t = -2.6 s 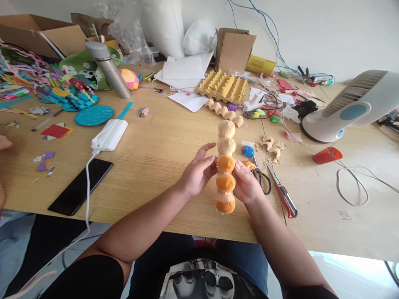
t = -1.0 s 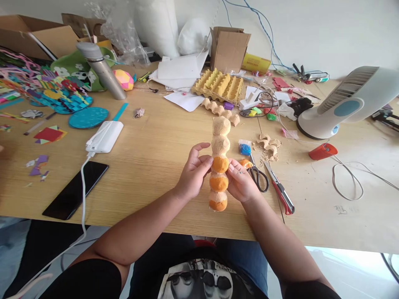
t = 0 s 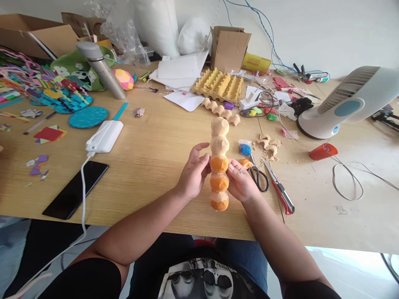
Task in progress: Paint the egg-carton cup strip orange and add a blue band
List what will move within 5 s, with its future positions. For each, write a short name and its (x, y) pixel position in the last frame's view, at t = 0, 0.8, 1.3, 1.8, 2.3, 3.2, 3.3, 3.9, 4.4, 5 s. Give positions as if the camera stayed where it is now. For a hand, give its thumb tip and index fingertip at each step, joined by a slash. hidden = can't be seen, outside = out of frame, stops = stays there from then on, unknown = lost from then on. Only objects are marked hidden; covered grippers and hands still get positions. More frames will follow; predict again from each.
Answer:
left hand: (212, 153)/(208, 146) (210, 152)/(207, 145) (214, 153)/(211, 147) (215, 155)/(212, 147) (218, 159)/(211, 145) (222, 164)/(210, 143) (222, 164)/(210, 143) (221, 164)/(211, 143) (222, 165)/(212, 142) (219, 161)/(212, 141)

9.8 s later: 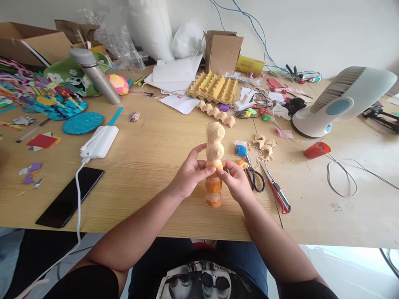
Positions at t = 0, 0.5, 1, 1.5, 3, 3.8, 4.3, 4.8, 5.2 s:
egg-carton cup strip with orange clay: (214, 166) (216, 168) (215, 170) (217, 172) (217, 192) (218, 191) (209, 175) (204, 176) (206, 178)
thin blue sculpting tool: (227, 171) (227, 173) (226, 175) hidden hidden (237, 165) (244, 153) hidden hidden
left hand: (215, 166)/(208, 146) (218, 171)/(210, 146) (212, 162)/(214, 151) (214, 165)/(217, 158) (216, 166)/(217, 175) (217, 165)/(220, 168) (207, 154)/(206, 160) (200, 156)/(200, 151) (197, 160)/(201, 154)
right hand: (212, 170)/(216, 171) (217, 167)/(217, 172) (222, 163)/(219, 170) (224, 159)/(221, 160) (230, 158)/(227, 157) (237, 151)/(234, 157) (242, 163)/(241, 144) (242, 170)/(233, 161) (241, 167)/(234, 157)

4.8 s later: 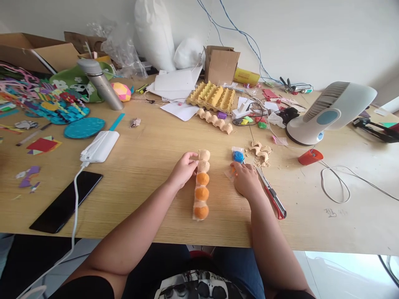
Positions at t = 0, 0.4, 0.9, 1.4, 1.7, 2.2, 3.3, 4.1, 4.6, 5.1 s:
small bag of orange clay: (234, 171) (233, 169) (220, 168) (218, 170) (219, 171) (220, 172) (218, 173) (221, 166) (215, 163) (217, 165)
thin blue sculpting tool: hidden hidden hidden (227, 171) (228, 167) (229, 173) (229, 172) (242, 170) (226, 174) (224, 176)
left hand: (198, 162)/(198, 156) (196, 165)/(200, 159) (207, 162)/(209, 164) (210, 167)/(210, 168) (210, 168)/(208, 167) (207, 164)/(209, 170) (208, 172)/(210, 172) (209, 166)/(209, 170) (214, 174)/(215, 177) (210, 173)/(211, 176)
right hand: (239, 175)/(231, 166) (238, 172)/(231, 163) (221, 168)/(219, 164) (215, 169)/(215, 166) (211, 177)/(213, 162) (210, 176)/(213, 162) (209, 180)/(212, 164) (220, 170)/(225, 164) (210, 175)/(219, 183) (216, 174)/(221, 185)

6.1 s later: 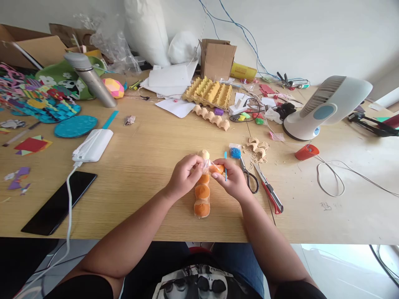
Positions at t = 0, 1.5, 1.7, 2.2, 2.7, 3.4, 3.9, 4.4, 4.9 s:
small bag of orange clay: (215, 168) (220, 170) (220, 171) (233, 161) (216, 165) (213, 173) stops
small piece of orange clay: hidden hidden hidden (181, 148) (195, 166) (194, 167) (194, 167) (189, 163) (199, 175)
left hand: (204, 163)/(203, 169) (212, 173)/(212, 168) (210, 173)/(211, 171) (186, 151)/(186, 150) (209, 165)/(207, 159) (211, 168)/(207, 169) (209, 167)/(203, 172) (204, 162)/(203, 162) (206, 170)/(212, 171)
right hand: (210, 173)/(211, 166) (213, 170)/(219, 171) (215, 168)/(217, 172) (238, 152)/(234, 158) (222, 160)/(224, 162) (212, 167)/(215, 167) (207, 172)/(212, 173) (214, 169)/(215, 170) (210, 171)/(212, 171)

